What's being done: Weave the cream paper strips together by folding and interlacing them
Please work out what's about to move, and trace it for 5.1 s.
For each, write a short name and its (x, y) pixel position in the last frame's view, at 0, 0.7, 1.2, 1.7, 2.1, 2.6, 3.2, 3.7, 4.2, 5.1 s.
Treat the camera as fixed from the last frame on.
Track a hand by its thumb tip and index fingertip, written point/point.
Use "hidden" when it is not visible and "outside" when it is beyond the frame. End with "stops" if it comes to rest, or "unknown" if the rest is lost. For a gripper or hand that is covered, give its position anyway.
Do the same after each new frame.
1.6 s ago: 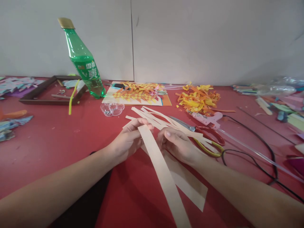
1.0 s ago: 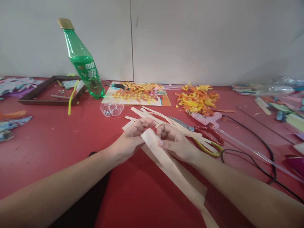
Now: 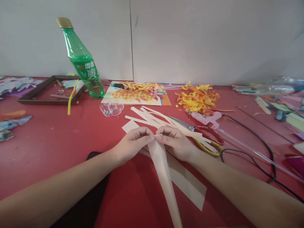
cream paper strip: (166, 177) (166, 178) (167, 179) (166, 179) (167, 179) (169, 177) (164, 175) (165, 175) (166, 175) (163, 172)
left hand: (157, 135)/(152, 141) (158, 138)/(155, 144) (159, 138)/(156, 143) (159, 137)/(154, 143) (157, 136)/(153, 142) (158, 135)/(153, 142) (154, 131)/(148, 138) (154, 130)/(148, 138) (154, 130)/(147, 138) (158, 135)/(153, 139)

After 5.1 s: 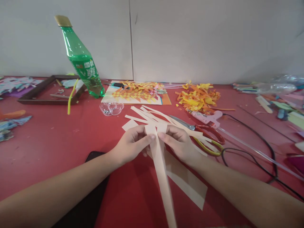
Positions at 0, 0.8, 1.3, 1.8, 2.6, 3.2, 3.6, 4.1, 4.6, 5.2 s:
cream paper strip: (163, 171) (159, 165) (161, 161) (164, 160) (161, 153) (164, 127) (162, 130) (164, 126) (164, 127) (162, 146)
cream paper strip (second half): (151, 130) (151, 127) (149, 125) (149, 124) (150, 124) (145, 121) (146, 122) (144, 124) (144, 123) (147, 125)
left hand: (158, 134)/(154, 138) (156, 135)/(154, 140) (153, 130)/(151, 138) (154, 133)/(151, 139) (159, 136)/(156, 143) (154, 131)/(152, 140) (157, 134)/(153, 142) (157, 134)/(153, 144) (154, 133)/(151, 142) (157, 135)/(155, 141)
right hand: (160, 132)/(163, 140) (160, 132)/(159, 139) (160, 131)/(161, 138) (159, 133)/(162, 143) (163, 129)/(162, 139) (161, 130)/(162, 138) (158, 135)/(156, 141) (160, 130)/(159, 138) (159, 134)/(158, 139) (159, 136)/(160, 146)

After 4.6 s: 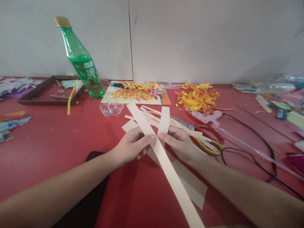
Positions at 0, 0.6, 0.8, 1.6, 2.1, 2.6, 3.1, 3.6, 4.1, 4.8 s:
cream paper strip: (164, 127) (161, 146) (162, 146) (163, 146) (163, 148) (163, 132) (161, 132) (163, 129) stops
cream paper strip (second half): (144, 124) (147, 125) (146, 125) (147, 126) (149, 129) (147, 128) (147, 129) (145, 127) (146, 129) (147, 132)
left hand: (154, 133)/(151, 142) (156, 134)/(154, 141) (155, 133)/(151, 141) (156, 134)/(152, 141) (158, 138)/(155, 144) (156, 135)/(152, 142) (161, 140)/(154, 146) (156, 136)/(150, 145) (159, 141)/(154, 148) (160, 143)/(153, 151)
right hand: (159, 134)/(158, 139) (158, 136)/(160, 146) (159, 134)/(160, 143) (159, 135)/(160, 144) (159, 137)/(157, 145) (160, 135)/(158, 143) (158, 138)/(157, 145) (160, 135)/(160, 142) stops

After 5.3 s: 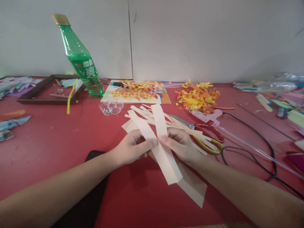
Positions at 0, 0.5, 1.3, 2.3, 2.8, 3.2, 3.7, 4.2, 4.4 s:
cream paper strip: (161, 127) (164, 126) (160, 124) (157, 124) (159, 121) (156, 120) stops
left hand: (158, 140)/(153, 147) (161, 140)/(154, 147) (163, 143)/(156, 150) (161, 143)/(156, 152) (159, 140)/(152, 150) (161, 144)/(158, 155) (160, 141)/(161, 149) (160, 140)/(159, 150) (161, 142)/(162, 151)
right hand: (160, 136)/(160, 145) (161, 137)/(159, 145) (161, 137)/(156, 144) (160, 139)/(161, 147) (161, 135)/(162, 146) (161, 135)/(162, 147) (160, 135)/(164, 149) (161, 135)/(164, 148) (161, 135)/(162, 148)

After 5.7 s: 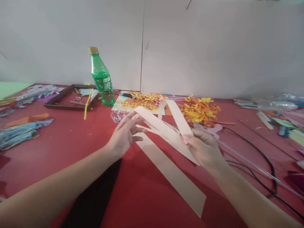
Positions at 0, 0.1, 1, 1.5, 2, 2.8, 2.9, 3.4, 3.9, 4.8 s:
cream paper strip: (179, 118) (177, 123) (172, 164) (181, 138) (179, 145) (193, 153) (193, 152) (177, 138) (183, 143) (192, 139)
cream paper strip (second half): (161, 130) (158, 128) (126, 150) (157, 159) stops
left hand: (137, 116)/(138, 113) (133, 114)/(133, 109) (160, 169)/(174, 152) (155, 153)/(152, 133) (149, 146)/(152, 147) (152, 152)/(155, 151) (153, 157)/(155, 151) (148, 144)/(149, 139) (152, 150)/(153, 147) (159, 146)/(159, 140)
right hand: (182, 135)/(188, 145) (181, 139)/(187, 149) (186, 171)/(180, 174) (221, 126)/(218, 129) unknown

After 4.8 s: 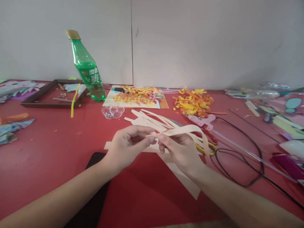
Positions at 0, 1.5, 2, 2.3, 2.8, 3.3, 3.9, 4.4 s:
cream paper strip: (188, 129) (185, 132) (187, 131) (186, 133) (186, 137) (193, 127) (190, 126) (187, 129)
left hand: (155, 140)/(154, 133) (156, 144)/(156, 142) (157, 145)/(156, 142) (155, 144)/(154, 144) (153, 145)/(150, 140) (146, 135)/(142, 133) (152, 143)/(147, 138) (154, 144)/(152, 138)
right hand: (159, 135)/(157, 141) (158, 140)/(153, 144) (158, 139)/(155, 145) (158, 139)/(154, 145) (156, 141)/(153, 144) (166, 131)/(161, 136) (159, 139)/(157, 143) (157, 140)/(155, 144)

